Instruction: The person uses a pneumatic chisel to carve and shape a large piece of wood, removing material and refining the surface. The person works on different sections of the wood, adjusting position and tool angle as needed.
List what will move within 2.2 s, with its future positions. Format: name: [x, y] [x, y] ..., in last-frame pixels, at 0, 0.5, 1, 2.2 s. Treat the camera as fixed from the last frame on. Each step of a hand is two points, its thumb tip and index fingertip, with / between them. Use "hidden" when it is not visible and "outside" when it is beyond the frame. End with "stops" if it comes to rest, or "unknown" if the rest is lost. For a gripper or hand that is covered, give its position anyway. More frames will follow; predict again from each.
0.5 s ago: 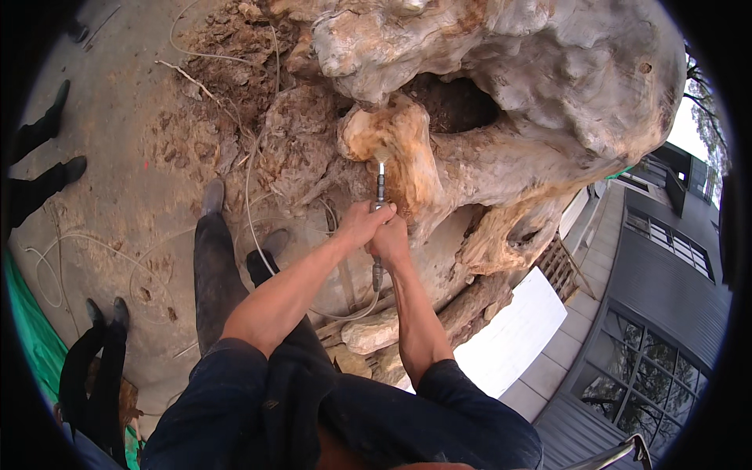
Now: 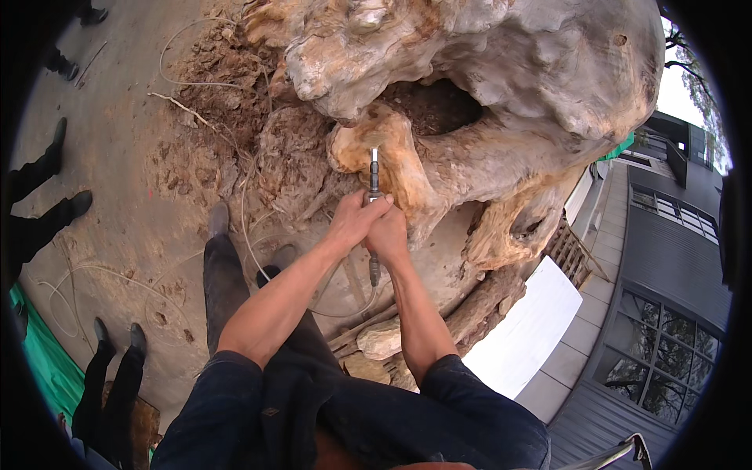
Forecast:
pneumatic tool with brush tip: [374, 197] [395, 212] [386, 248] [331, 271]
left hand: [388, 197]/[381, 207] [410, 216]/[397, 226] [399, 254]/[388, 259] [325, 285]/[320, 267]
right hand: [366, 208]/[363, 214] [384, 221]/[380, 225] [375, 259]/[372, 264] [315, 272]/[315, 270]

